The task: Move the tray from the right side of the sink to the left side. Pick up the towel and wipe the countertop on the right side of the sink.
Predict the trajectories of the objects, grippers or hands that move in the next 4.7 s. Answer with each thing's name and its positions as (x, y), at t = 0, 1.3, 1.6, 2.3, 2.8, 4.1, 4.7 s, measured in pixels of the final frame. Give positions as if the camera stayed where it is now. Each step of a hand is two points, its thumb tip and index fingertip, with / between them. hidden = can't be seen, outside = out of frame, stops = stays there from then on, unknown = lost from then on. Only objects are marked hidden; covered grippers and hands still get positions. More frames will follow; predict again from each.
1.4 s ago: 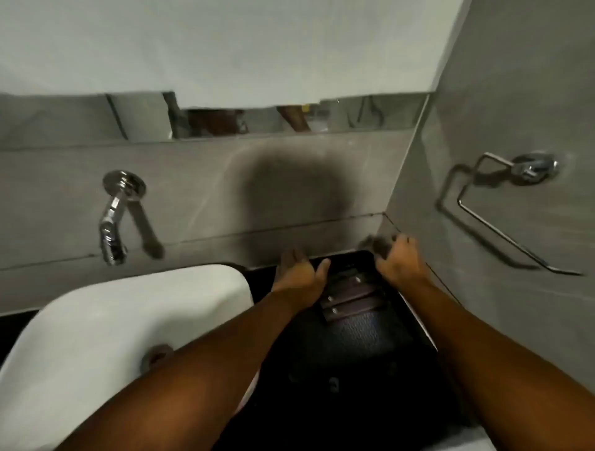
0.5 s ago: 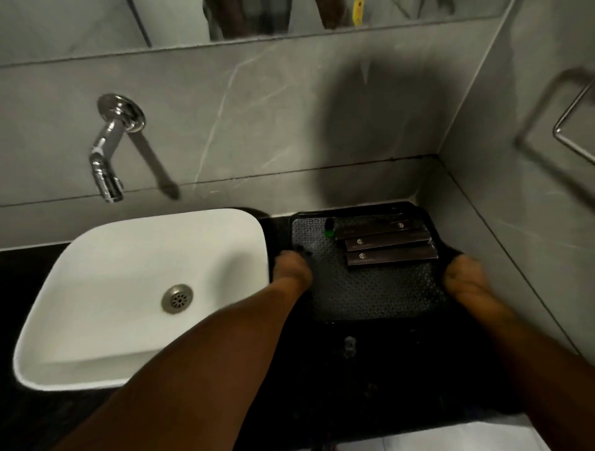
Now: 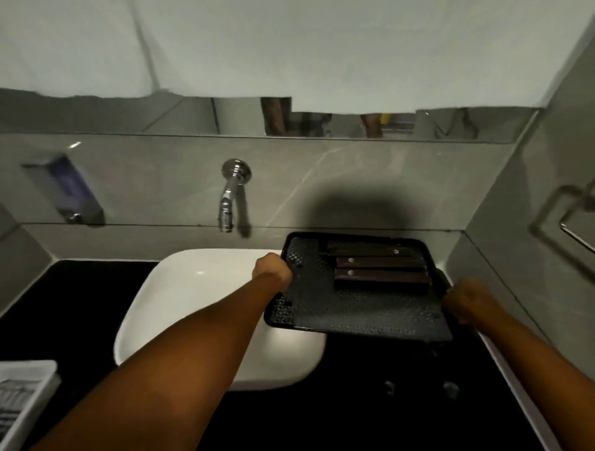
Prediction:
black tray with brown packets: (358, 286) (74, 305) (89, 308) (92, 301) stops
black and white checkered towel: (13, 402) (13, 402) (13, 402) outside outside (404, 380) (431, 315)
right hand: (442, 309)/(450, 312) (100, 315)/(111, 313) (101, 318)/(116, 309) outside/(8, 393) outside (383, 371)/(386, 349) (409, 302)/(419, 291)

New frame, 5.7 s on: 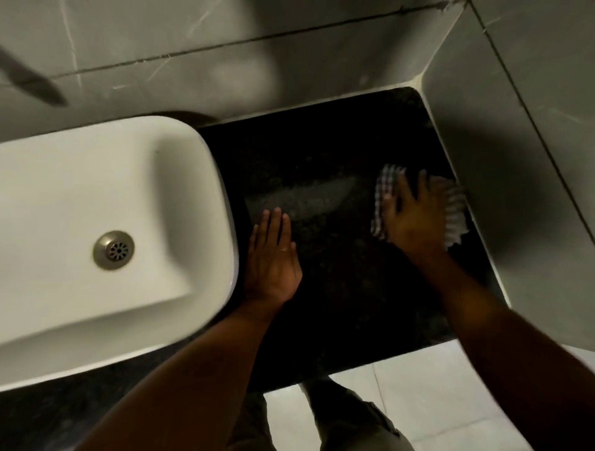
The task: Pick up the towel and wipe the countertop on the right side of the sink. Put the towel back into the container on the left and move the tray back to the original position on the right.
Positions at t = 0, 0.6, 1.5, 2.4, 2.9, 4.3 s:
black and white checkered towel: (418, 206) (381, 175) (349, 241) (110, 217) outside outside
left hand: (289, 245)/(281, 219) (288, 256)/(283, 232) (289, 242)/(284, 218) (2, 262)/outside outside outside
right hand: (391, 199)/(406, 179) (350, 168)/(366, 147) (330, 242)/(337, 217) (71, 223)/(51, 194) outside outside

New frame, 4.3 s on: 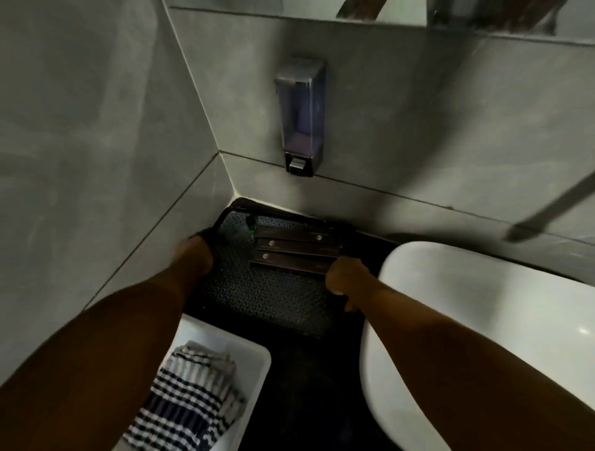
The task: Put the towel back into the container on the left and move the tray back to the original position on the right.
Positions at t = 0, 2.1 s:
black tray with brown packets: (271, 270) outside
left hand: (207, 248)/(203, 240) outside
right hand: (335, 277)/(337, 279) outside

